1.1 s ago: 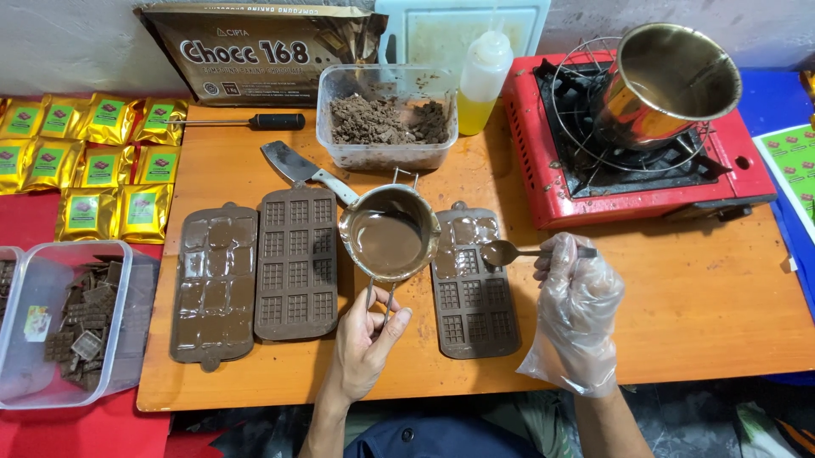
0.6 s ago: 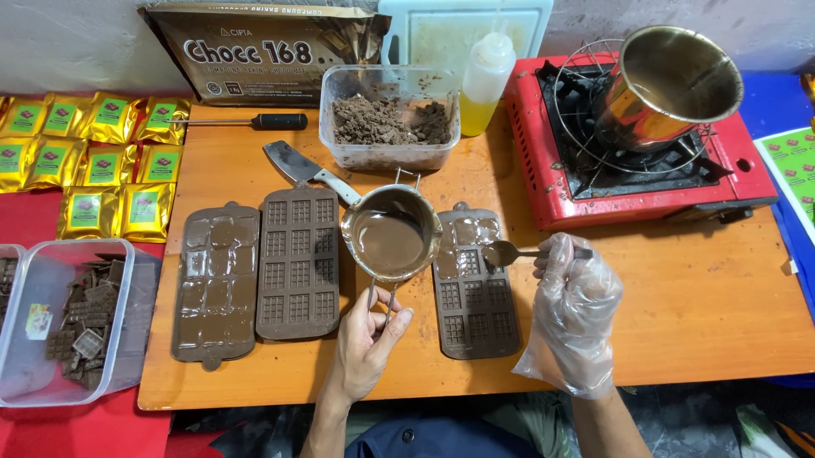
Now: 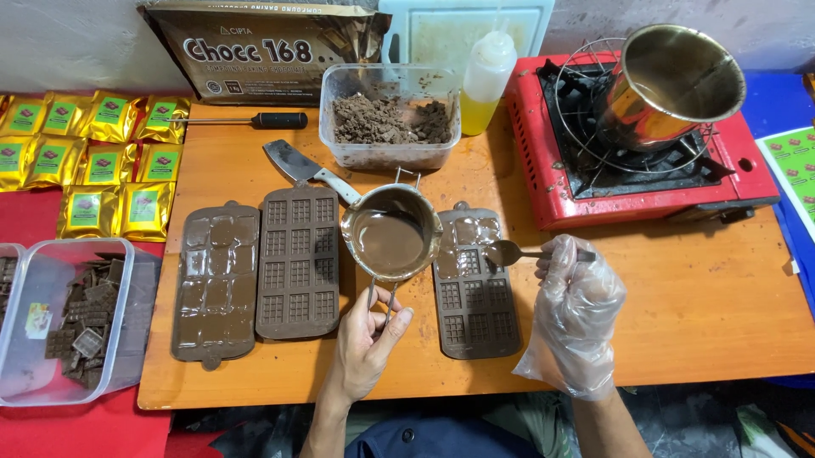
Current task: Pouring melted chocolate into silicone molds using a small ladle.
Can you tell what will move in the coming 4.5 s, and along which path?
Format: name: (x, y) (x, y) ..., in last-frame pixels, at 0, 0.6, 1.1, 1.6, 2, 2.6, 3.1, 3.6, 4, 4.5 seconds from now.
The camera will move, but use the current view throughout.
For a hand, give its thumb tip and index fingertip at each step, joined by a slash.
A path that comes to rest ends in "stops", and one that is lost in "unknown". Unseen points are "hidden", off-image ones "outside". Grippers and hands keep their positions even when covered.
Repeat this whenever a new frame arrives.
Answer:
chocolate-coated metal spoon: (530, 254) (529, 258) (531, 263) (528, 259) (528, 256) (528, 252) (527, 258) (524, 250) (557, 228) (446, 231)
right hand: (571, 242)/(546, 250) (567, 244)/(544, 256) (567, 247)/(546, 257) (567, 248)/(544, 264) (564, 243)/(539, 262) (559, 238)/(536, 262) (566, 239)/(539, 265) (562, 218)/(536, 251) (608, 200)/(568, 229) (476, 225)/(459, 232)

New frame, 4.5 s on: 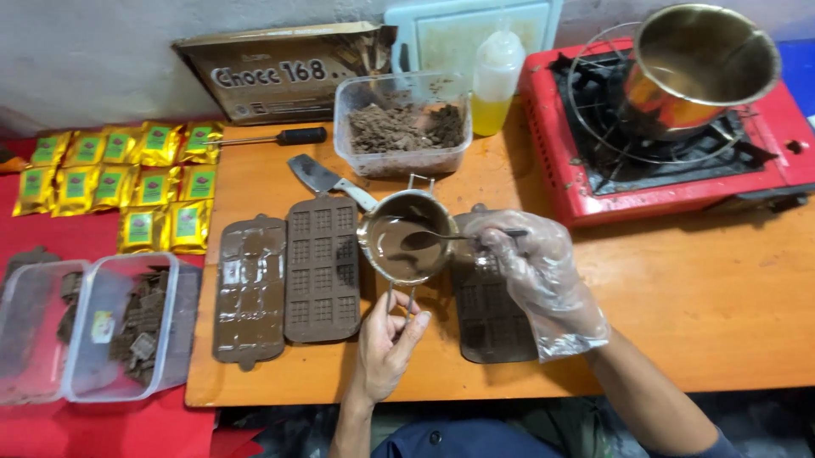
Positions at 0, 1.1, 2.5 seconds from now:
chocolate-coated metal spoon: (455, 237) (449, 245) (511, 287)
right hand: (483, 230)/(469, 237) (468, 220)/(452, 234) (548, 267)/(523, 288)

